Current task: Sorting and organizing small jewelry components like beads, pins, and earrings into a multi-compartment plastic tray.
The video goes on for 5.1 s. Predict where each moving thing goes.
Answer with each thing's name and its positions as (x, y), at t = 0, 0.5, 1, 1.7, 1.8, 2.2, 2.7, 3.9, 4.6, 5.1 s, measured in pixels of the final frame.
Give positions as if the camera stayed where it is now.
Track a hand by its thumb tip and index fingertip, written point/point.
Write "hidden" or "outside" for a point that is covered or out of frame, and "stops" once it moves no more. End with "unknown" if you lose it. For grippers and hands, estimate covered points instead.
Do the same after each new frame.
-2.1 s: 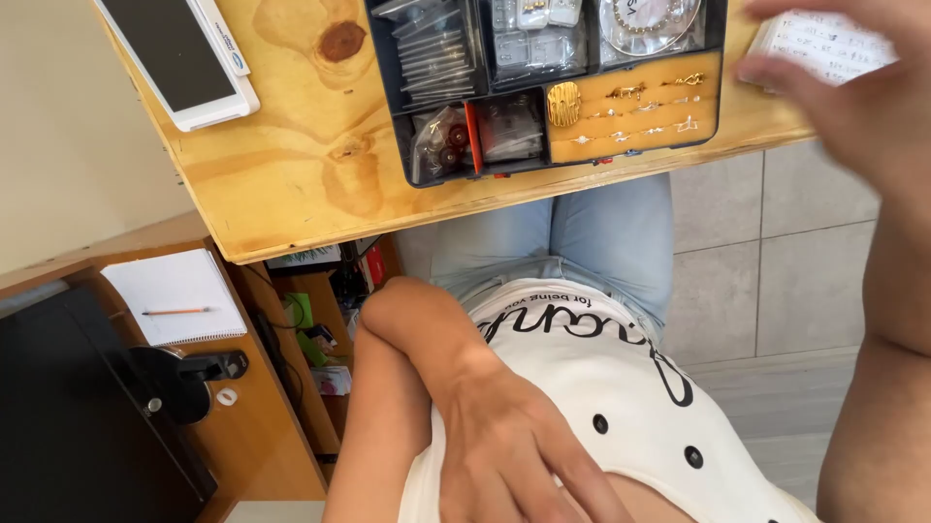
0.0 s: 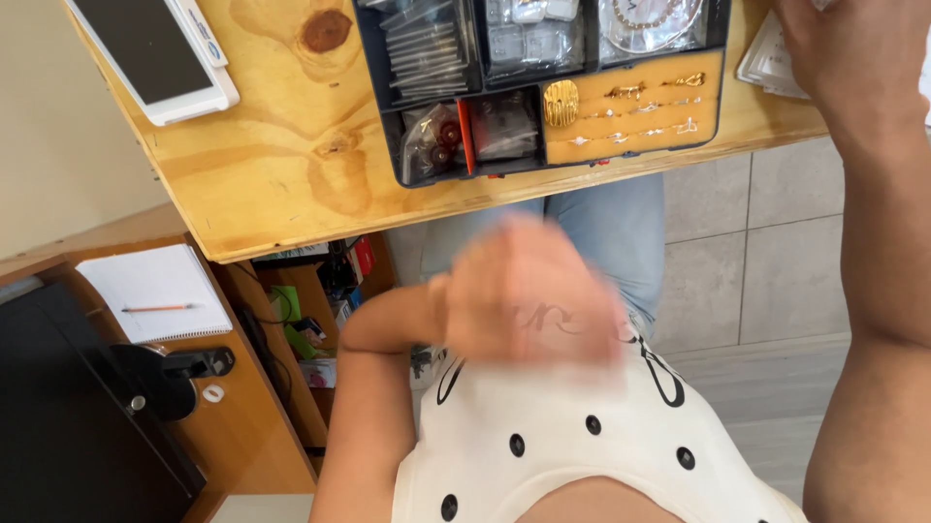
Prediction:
gold star ring with white tag: hidden hidden hidden (581, 264) (584, 271) (587, 262) (572, 252) (318, 139) stops
left hand: (577, 295)/(607, 294) (615, 495)/(637, 484) (562, 383)/(569, 344) (577, 263)/(573, 253) (576, 273)/(575, 262) (580, 276)/(575, 263) (540, 247)/(545, 241) (567, 168)/(556, 150) (572, 158)/(569, 150) (578, 163)/(571, 145)

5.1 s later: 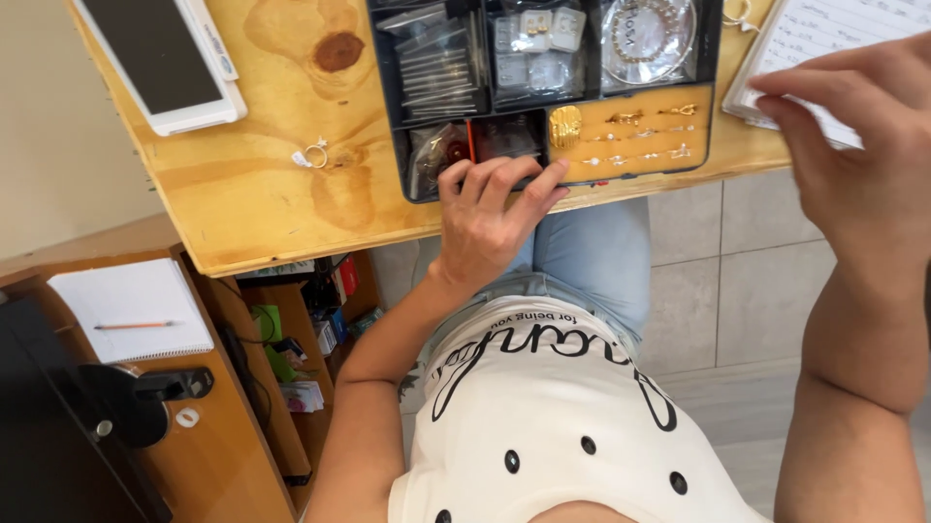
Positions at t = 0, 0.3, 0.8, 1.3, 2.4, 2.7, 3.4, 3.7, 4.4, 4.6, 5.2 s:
black plastic compartment tray: (545, 87) (545, 87) (545, 87) (545, 87) (545, 87) (554, 91) (537, 17) (543, 6) stops
thin gold ring with small stones: (681, 129) (688, 128) (687, 130) (573, 168) hidden hidden hidden hidden hidden hidden hidden
thin gold ring with white stone: (607, 137) (607, 137) (607, 137) hidden (609, 139) (614, 134) (657, 44) (609, 42) (573, 50) (568, 52) (562, 59)
left hand: (567, 181)/(561, 164) (568, 182)/(562, 169) (560, 178)/(565, 173) (555, 182)/(558, 178) (570, 185)/(564, 170) (578, 183)/(558, 180) (573, 83)/(561, 42) (577, 48)/(579, 41) (532, 72)/(549, 70) stops
right hand: (757, 78)/(755, 78) (690, 115)/(710, 117) (691, 117)/(705, 126) (592, 152)/(601, 147) (609, 131)/(623, 127) (622, 117)/(634, 114) (659, 39)/(681, 21) (612, 44)/(631, 24) (573, 34)/(590, 20) (569, 35)/(583, 23) (562, 34)/(582, 43)

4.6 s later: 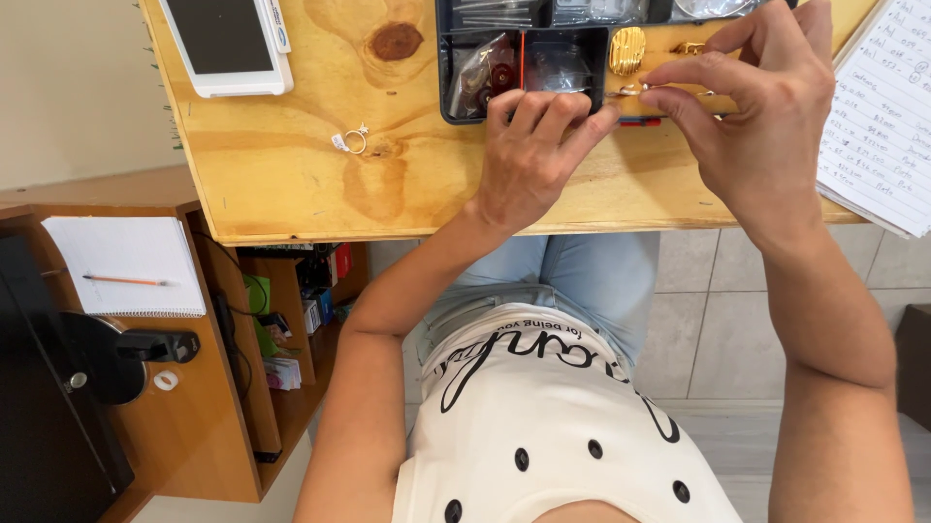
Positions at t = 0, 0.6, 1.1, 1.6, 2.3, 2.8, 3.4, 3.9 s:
left hand: (590, 107)/(610, 108) (594, 107)/(614, 107) (590, 104)/(616, 103) (612, 100)/(603, 98) (641, 69)/(644, 78) (645, 63)/(646, 74) (689, 168)/(709, 130) (718, 159)/(735, 117)
right hand: (634, 74)/(651, 66) (626, 71)/(645, 83) (616, 76)/(641, 87) (648, 68)/(651, 91) (653, 66)/(662, 78) (678, 56)/(670, 80) (763, 88)/(790, 67) (760, 88)/(752, 83)

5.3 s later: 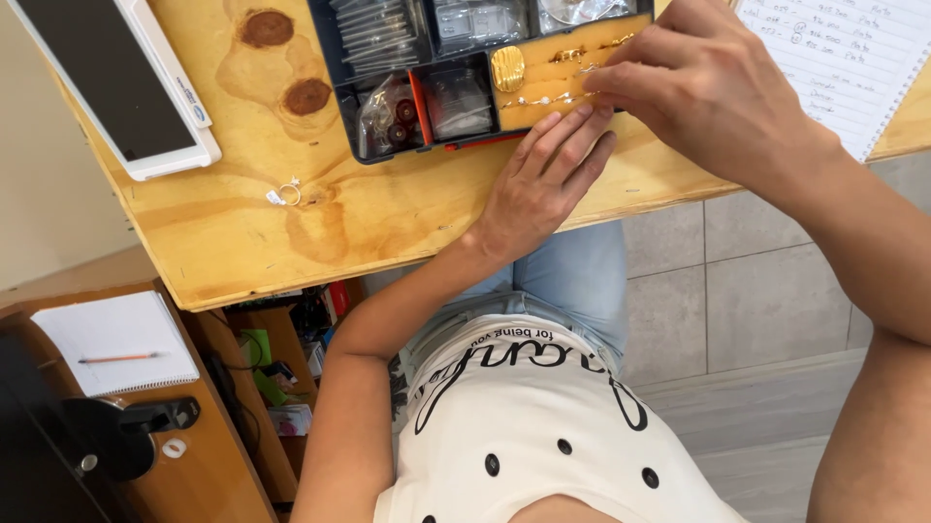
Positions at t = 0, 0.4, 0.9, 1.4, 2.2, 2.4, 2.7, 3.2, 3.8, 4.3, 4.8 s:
left hand: (592, 155)/(613, 132) (592, 148)/(612, 129) (588, 159)/(600, 145) (579, 151)/(584, 149) (576, 157)/(584, 152) (578, 157)/(586, 153) (531, 149)/(519, 126) (515, 105)/(521, 101) (493, 110)/(506, 100) (491, 109)/(505, 101) (523, 117)/(529, 100)
right hand: (596, 85)/(597, 83) (622, 68)/(615, 91) (564, 93)/(570, 90) (600, 76)/(583, 96) (562, 84)/(565, 101) (571, 80)/(568, 96) (590, 89)/(602, 46) (553, 87)/(563, 93) (601, 94)/(612, 87) (619, 140)/(619, 128) (556, 113)/(563, 100)

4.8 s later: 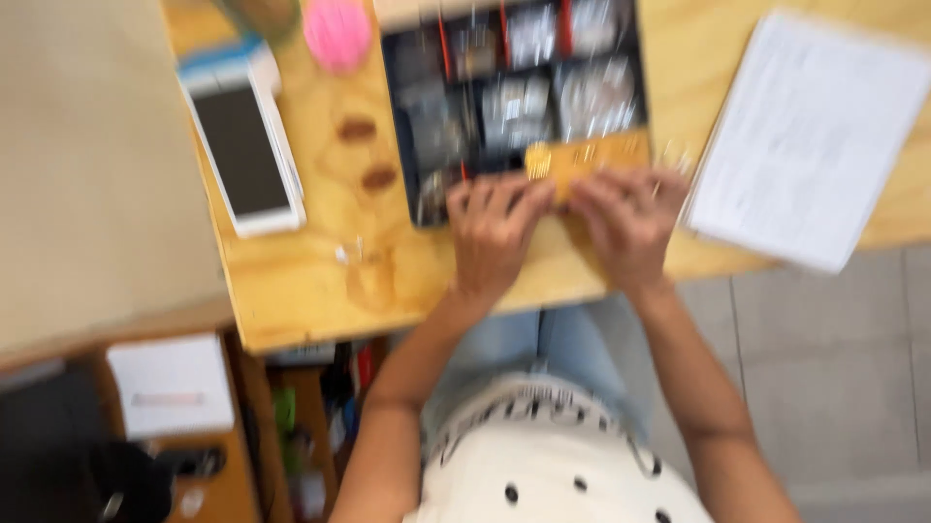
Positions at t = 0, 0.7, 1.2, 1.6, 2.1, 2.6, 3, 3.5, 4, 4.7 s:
thin ring with silver ornament: (599, 166) (599, 166) (599, 166) (599, 166) (599, 166) (599, 166) (604, 164) (649, 144) (646, 158) (640, 163)
left hand: (551, 197)/(555, 185) (541, 188)/(538, 187) (540, 190)/(537, 191) (542, 189)/(537, 191) (533, 207)/(530, 197) (546, 198)/(554, 186) (582, 223)/(582, 203) (608, 217)/(604, 195) (649, 199)/(629, 165) (648, 188)/(629, 177)
right hand: (577, 195)/(582, 186) (554, 185)/(556, 182) (551, 187)/(553, 185) (552, 188)/(554, 184) (635, 189)/(636, 193) (604, 190)/(605, 173) (594, 161)/(605, 156) (646, 140)/(666, 142) (648, 147)/(665, 150) (640, 152)/(651, 151)

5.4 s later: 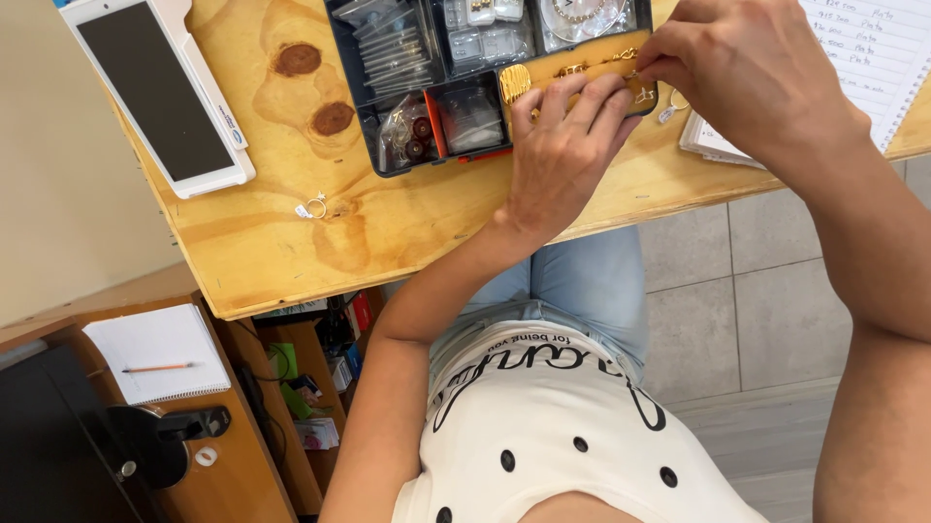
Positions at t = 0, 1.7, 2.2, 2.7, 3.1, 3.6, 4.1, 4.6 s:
gold star ring with white tag: (314, 208) (314, 208) (314, 208) (290, 205) (458, 249) (552, 223) (559, 228) (644, 76)
left hand: (641, 107)/(623, 91) (335, 229)/(315, 218) (269, 215)/(261, 206) (302, 213)/(279, 216) (444, 265)/(443, 256) (520, 260)/(488, 201) (539, 222)/(533, 215) (606, 125)/(577, 82)
right hand: (652, 56)/(651, 62) (679, 37)/(684, 35) unknown

